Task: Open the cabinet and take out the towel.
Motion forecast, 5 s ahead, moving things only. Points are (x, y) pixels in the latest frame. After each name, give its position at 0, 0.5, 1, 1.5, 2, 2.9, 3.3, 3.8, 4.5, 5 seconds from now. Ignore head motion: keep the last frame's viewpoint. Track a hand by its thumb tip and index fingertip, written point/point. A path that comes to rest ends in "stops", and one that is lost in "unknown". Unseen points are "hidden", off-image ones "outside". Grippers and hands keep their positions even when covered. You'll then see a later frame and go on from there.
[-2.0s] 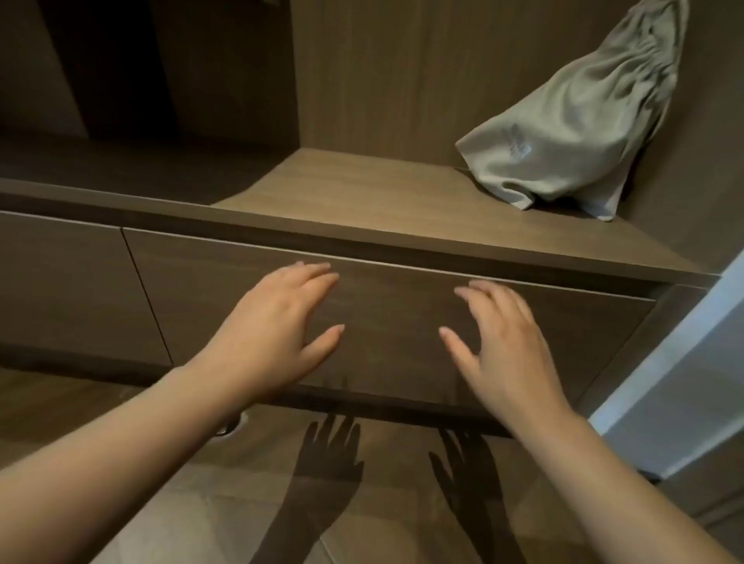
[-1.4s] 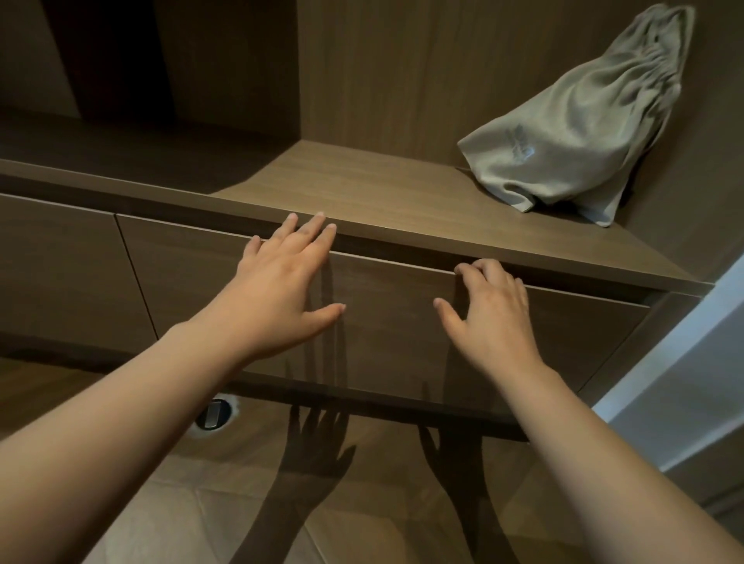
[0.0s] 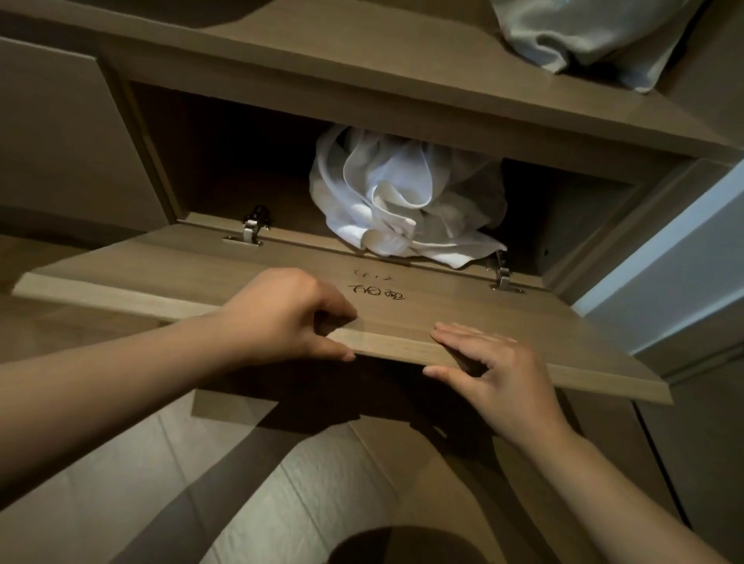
wooden drop-down cabinet door: (360, 295) (357, 324) (355, 319) (338, 289) stops
white towel: (407, 195) (407, 195) (407, 195) (407, 195) (407, 195) (400, 203) (392, 238) (393, 254) (388, 258) (384, 266)
left hand: (360, 358)/(361, 307) (336, 399)/(341, 310) (329, 385)/(336, 307) (338, 341)/(343, 287) (332, 292)/(315, 263) (312, 299)/(303, 275) (348, 239)/(316, 249) (375, 254)/(327, 240) (346, 222)/(320, 232) (341, 224)/(317, 241)
right hand: (425, 375)/(424, 325) (395, 406)/(393, 361) (385, 394)/(393, 333) (395, 338)/(407, 294) (352, 250)/(376, 181) (366, 233)/(376, 228) (382, 301)/(380, 279) (413, 314)/(419, 276) (378, 215)/(433, 197) (372, 252)/(397, 222)

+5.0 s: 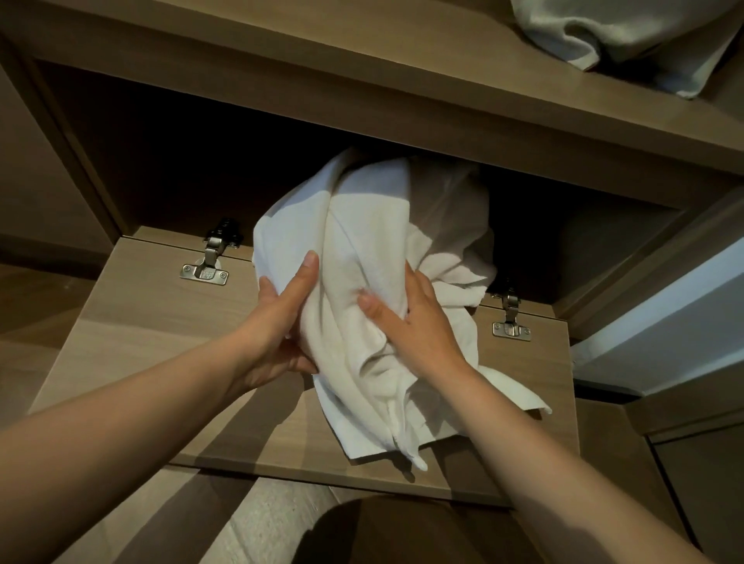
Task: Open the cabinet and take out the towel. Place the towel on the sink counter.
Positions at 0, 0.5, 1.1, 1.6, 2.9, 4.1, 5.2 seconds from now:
white towel: (374, 300) (370, 314) (366, 311) (354, 311) hidden hidden hidden
left hand: (320, 255)/(294, 267) (333, 269)/(276, 266) (333, 259)/(297, 260) (322, 262)/(300, 257) unknown
right hand: (360, 288)/(391, 247) (381, 317)/(476, 230) (360, 294)/(407, 229) (340, 291)/(355, 241) unknown

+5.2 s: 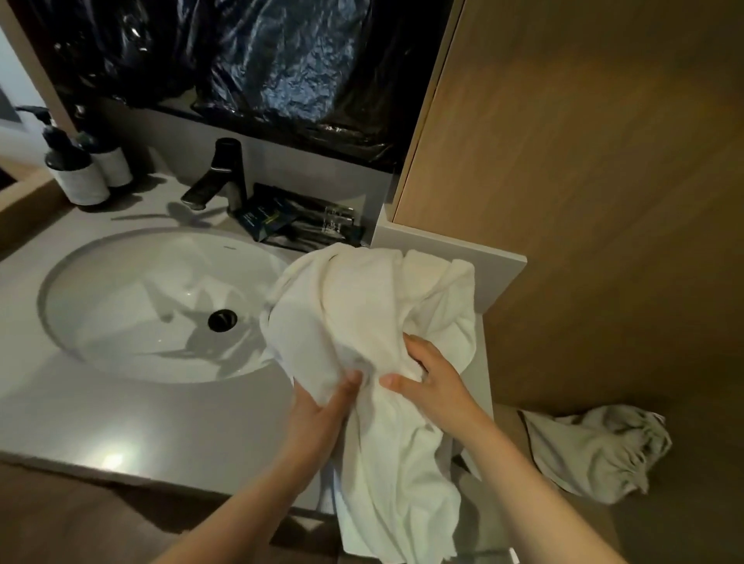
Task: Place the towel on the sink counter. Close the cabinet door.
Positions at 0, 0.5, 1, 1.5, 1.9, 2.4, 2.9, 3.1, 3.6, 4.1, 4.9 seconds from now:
white towel: (378, 372) (376, 383) (375, 375) (376, 370) (374, 371) (387, 359) (387, 352) (387, 352) (387, 352) (387, 352) hidden
left hand: (357, 370)/(325, 350) (369, 394)/(292, 321) (387, 425)/(379, 336) (388, 401)/(374, 324) (354, 418)/(370, 332) (390, 425)/(394, 335) (411, 493)/(432, 406) outside outside outside outside
right hand: (379, 377)/(388, 333) (366, 493)/(432, 396) (386, 459)/(427, 387) (356, 500)/(446, 404) (344, 469)/(437, 409) (424, 457)/(466, 378) outside/(564, 541) outside outside outside outside

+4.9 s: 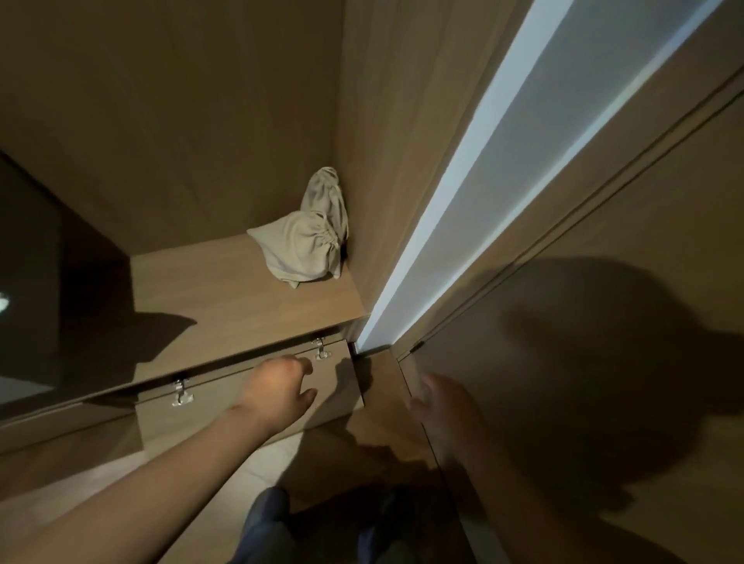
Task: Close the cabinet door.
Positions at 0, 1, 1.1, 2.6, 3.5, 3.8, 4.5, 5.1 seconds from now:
wooden drop-down cabinet door: (250, 407) (250, 407) (250, 407) (258, 408) (259, 406) (263, 401) (264, 383) (258, 372)
left hand: (321, 382)/(316, 359) (311, 406)/(305, 395) (312, 402)/(307, 392) (337, 424)/(329, 396) (333, 417)/(337, 394) (333, 404)/(334, 388) (325, 367)/(307, 329) (318, 355)/(308, 328)
right hand: (408, 395)/(413, 375) (355, 395)/(357, 379) (353, 392)/(355, 375) (360, 401)/(359, 398) (362, 409)/(358, 389) (360, 395)/(359, 378) (351, 350)/(358, 328) (346, 331)/(346, 311)

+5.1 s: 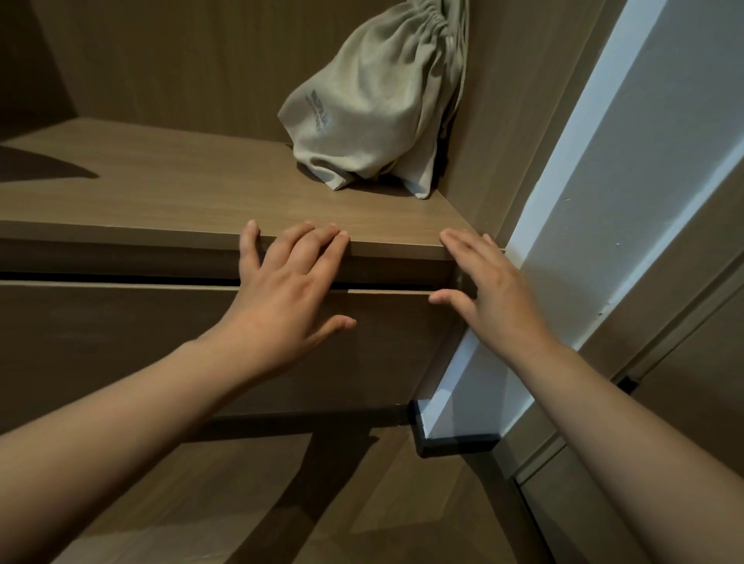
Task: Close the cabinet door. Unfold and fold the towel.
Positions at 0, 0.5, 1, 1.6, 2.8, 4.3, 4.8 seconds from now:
left hand: (357, 315)/(345, 225) (328, 285)/(336, 228) (330, 278)/(335, 226) (336, 298)/(334, 238) unknown
right hand: (434, 289)/(443, 226) (425, 279)/(442, 239) (426, 275)/(442, 237) (431, 289)/(443, 249) unknown

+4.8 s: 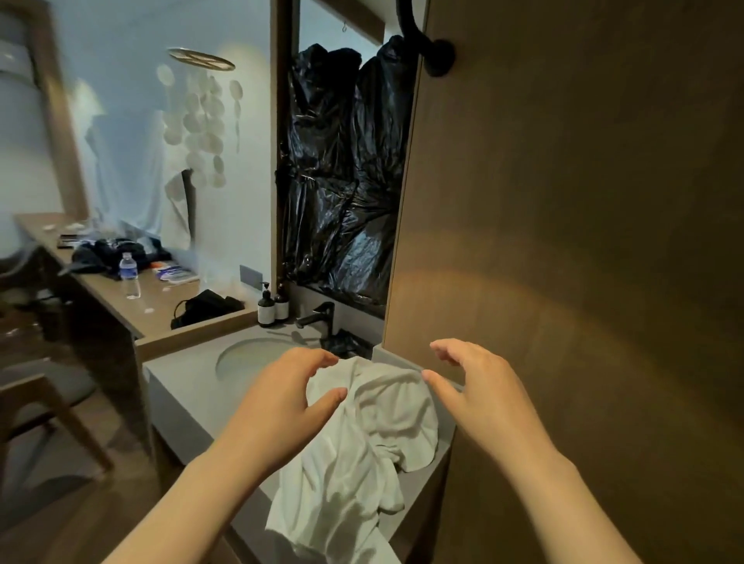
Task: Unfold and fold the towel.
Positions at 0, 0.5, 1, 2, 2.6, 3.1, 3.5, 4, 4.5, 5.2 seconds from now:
white towel: (349, 448) (349, 448) (349, 448) (349, 448) (349, 448) (342, 449) (347, 400) (338, 390) (340, 408) (356, 327)
left hand: (348, 381)/(343, 349) (338, 360)/(338, 342) (318, 372)/(324, 362) (335, 385)/(341, 379) (362, 388)/(363, 379) (363, 366)/(363, 357) (373, 301)/(374, 295) (356, 308)/(358, 302) (339, 332)/(342, 316) (370, 216)/(377, 215)
right hand: (422, 366)/(425, 337) (386, 360)/(395, 342) (362, 393)/(375, 384) (352, 410)/(354, 407) (355, 433)/(356, 432) (355, 413)/(350, 423) (387, 337)/(384, 350) (378, 335)/(377, 340) (362, 336)/(362, 336) (400, 236)/(394, 243)

